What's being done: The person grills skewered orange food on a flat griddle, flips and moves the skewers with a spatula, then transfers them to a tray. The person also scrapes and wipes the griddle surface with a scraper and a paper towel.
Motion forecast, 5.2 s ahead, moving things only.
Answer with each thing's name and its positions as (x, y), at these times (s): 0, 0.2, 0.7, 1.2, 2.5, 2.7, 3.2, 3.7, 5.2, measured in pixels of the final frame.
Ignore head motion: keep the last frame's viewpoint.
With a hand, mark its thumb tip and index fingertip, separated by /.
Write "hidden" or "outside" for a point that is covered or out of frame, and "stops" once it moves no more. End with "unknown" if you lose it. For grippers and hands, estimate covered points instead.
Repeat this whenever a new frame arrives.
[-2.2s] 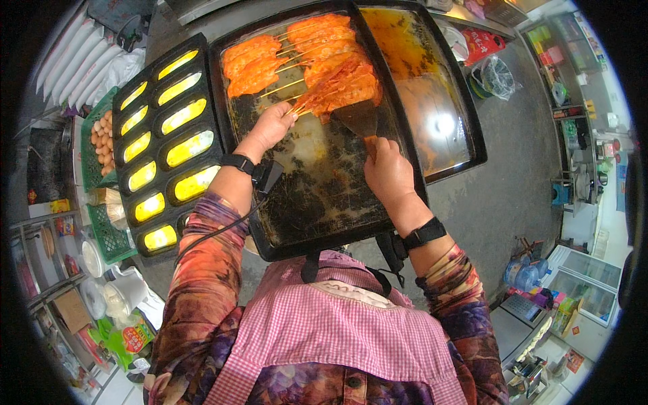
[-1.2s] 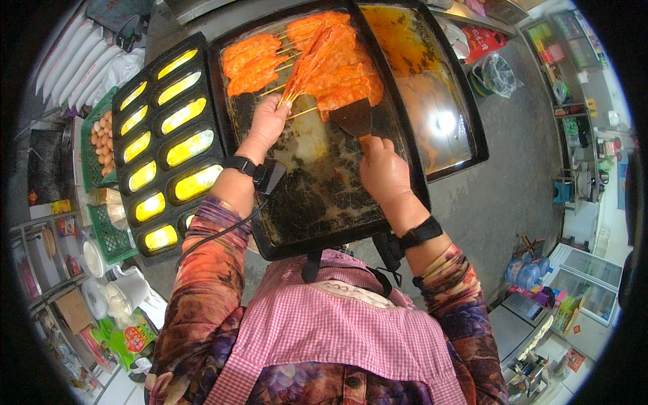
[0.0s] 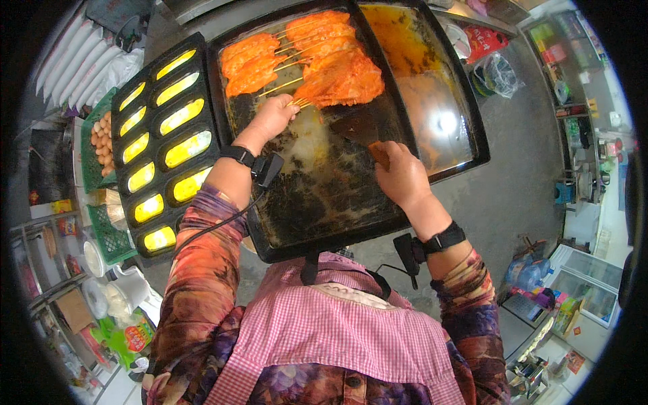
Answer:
metal spatula with wooden handle: (363, 135) (377, 119) (371, 100) (370, 109) (370, 113) (367, 97) (368, 104) (361, 77) (421, 151)
bunch of orange meat skewers: (338, 81) (335, 68) (334, 73) (336, 74) (331, 72) (331, 70) (330, 63) (320, 57) (339, 51)
left hand: (298, 107)/(293, 109) (294, 101)/(291, 107) (295, 101)/(289, 108) (296, 103)/(292, 108) (290, 95)/(285, 87) (293, 100)/(288, 93) (290, 91)/(283, 94) (290, 86)/(284, 91) (287, 100)/(286, 106)
right hand: (382, 162)/(385, 148) (395, 148)/(397, 136) (383, 127)/(389, 115) (384, 137)/(388, 124) (385, 138)/(387, 125) (379, 118)/(380, 106) (384, 130)/(386, 116) (376, 107)/(380, 94) (432, 199)/(442, 181)

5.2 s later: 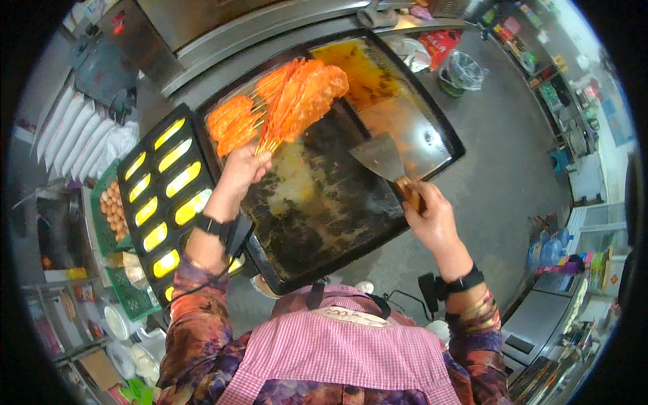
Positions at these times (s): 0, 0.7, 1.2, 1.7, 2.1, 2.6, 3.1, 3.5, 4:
metal spatula with wooden handle: (388, 166) (519, 351) (509, 400) outside outside outside outside stops
bunch of orange meat skewers: (301, 101) (531, 294) (558, 346) (548, 389) (548, 395) (531, 403) stops
left hand: (269, 152)/(269, 158) (492, 295)/(489, 298) (546, 333)/(543, 332) (546, 375)/(545, 374) (544, 388)/(543, 388) (530, 396)/(528, 397) (526, 404)/outside (525, 401)/(523, 401) (530, 402)/(531, 397)
right hand: (409, 205)/(413, 186) (503, 370)/(512, 364) outside outside outside outside outside stops

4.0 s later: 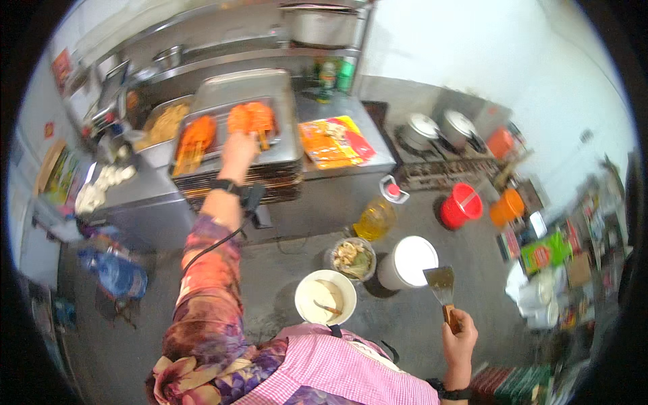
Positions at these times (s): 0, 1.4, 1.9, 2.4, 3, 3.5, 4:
metal spatula with wooden handle: (443, 294) outside hidden hidden hidden hidden hidden
left hand: (254, 133)/(244, 140) (534, 379)/(533, 380) outside outside unknown
right hand: (446, 326)/(455, 315) outside unknown

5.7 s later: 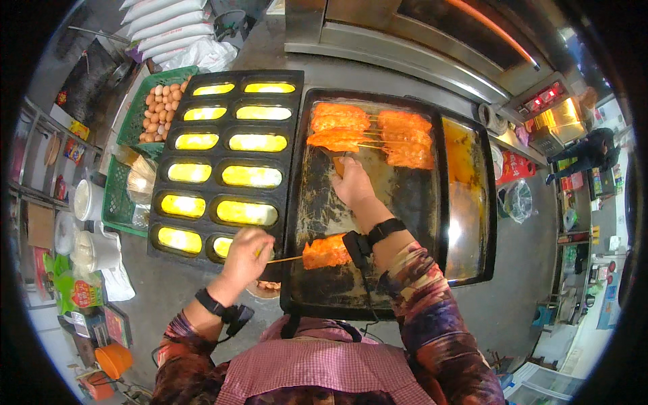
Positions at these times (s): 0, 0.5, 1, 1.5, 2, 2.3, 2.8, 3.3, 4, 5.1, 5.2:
metal spatula with wooden handle: (335, 157) (373, 196) (399, 184) (389, 164) (387, 172) (406, 181) (415, 197) (413, 178) (423, 169) (416, 168) (415, 168)
orange meat skewer: (335, 143) (335, 143) (323, 145) (337, 128) (309, 117) (330, 146) (337, 241) stops
orange meat skewer: (409, 161) (409, 161) (409, 161) (409, 161) (409, 161) (409, 161) (409, 161) (409, 161) (404, 134) (400, 116) (399, 114)
left hand: (270, 246)/(270, 241) (357, 151)/(359, 144) (368, 148)/(369, 147) (363, 123)/(361, 120) (309, 90)/(308, 86) (306, 154)/(306, 151) (303, 271)/(310, 270) (353, 162)/(359, 152) (365, 138)/(364, 138) stops
right hand: (336, 177)/(343, 163) (385, 224)/(387, 205) (405, 212)/(409, 195) (393, 197)/(394, 180) (393, 202)/(396, 185) (411, 210)/(415, 193) (423, 223)/(426, 207) (415, 196)/(417, 183) (422, 195)/(429, 180) stops

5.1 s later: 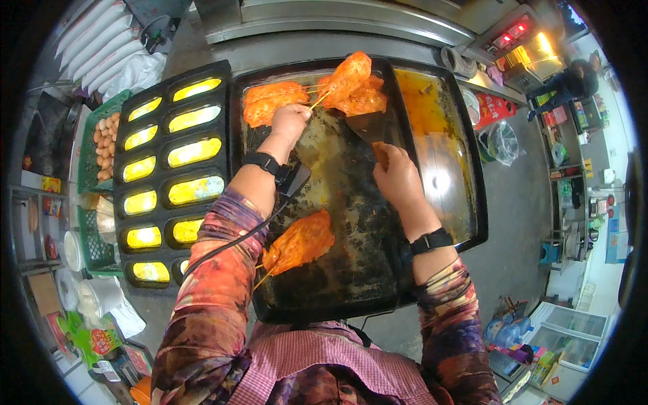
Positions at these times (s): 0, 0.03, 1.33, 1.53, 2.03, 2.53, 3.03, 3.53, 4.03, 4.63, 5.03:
metal spatula with wooden handle: (372, 136) (371, 136) (374, 142) (362, 116) (351, 108) (351, 105) (332, 112) (281, 105) (271, 108) (290, 95) (317, 100)
orange meat skewer: (345, 79) (344, 77) (302, 200) (296, 234) stops
small group of orange meat skewers: (271, 102) (271, 102) (271, 102) (271, 102) (271, 102) (271, 102) (271, 102) (269, 92) (269, 91) (252, 103) (265, 115)
small group of orange meat skewers: (362, 98) (362, 98) (362, 98) (362, 98) (341, 88) (339, 87) (338, 86) (338, 86) (338, 86) (338, 86) (353, 90)
left hand: (309, 113)/(310, 112) (310, 113)/(311, 112) (242, 224)/(242, 220) (246, 263)/(248, 257) (256, 277)/(256, 268) (262, 287)/(263, 278) (261, 280)/(262, 271) stops
right hand: (381, 165)/(385, 147) (381, 165)/(385, 147) (384, 165)/(385, 148) (368, 134)/(369, 121) (354, 119)/(357, 110) (354, 114)/(357, 107) (333, 126)/(338, 116) (282, 115)/(289, 102) (270, 120)/(280, 106) (305, 108)/(309, 96) (330, 110)/(333, 107)

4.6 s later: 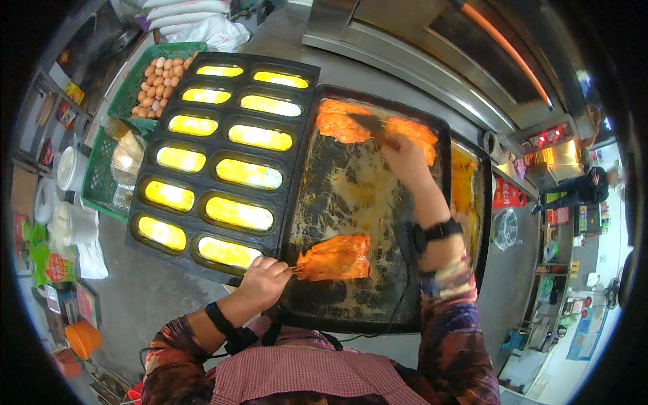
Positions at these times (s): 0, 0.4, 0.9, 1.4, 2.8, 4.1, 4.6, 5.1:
metal spatula with wooden handle: (375, 130) (386, 142) (383, 214) (421, 243) (406, 252) (397, 251) (371, 240) (357, 234)
orange meat skewer: (333, 247) (336, 249) (338, 252) (363, 264) stops
small group of orange meat skewers: (343, 122) (342, 136) (334, 210) (346, 220) (346, 220) (358, 224) (358, 217) (351, 211)
small group of orange meat skewers: (415, 137) (419, 147) (415, 214) (410, 236) (419, 231) stops
left hand: (284, 281)/(290, 274) (283, 280)/(290, 273) (281, 281)/(286, 274) (335, 243)/(333, 237) (357, 219)/(353, 217) (360, 207)/(358, 204) (359, 193)/(355, 190) (349, 175)/(343, 176)
right hand: (385, 147)/(387, 137) (394, 155)/(395, 153) (392, 236)/(390, 227) (428, 276)/(433, 261) (403, 285)/(408, 270) (396, 285)/(403, 269) (375, 275)/(375, 258) (363, 272)/(364, 254)

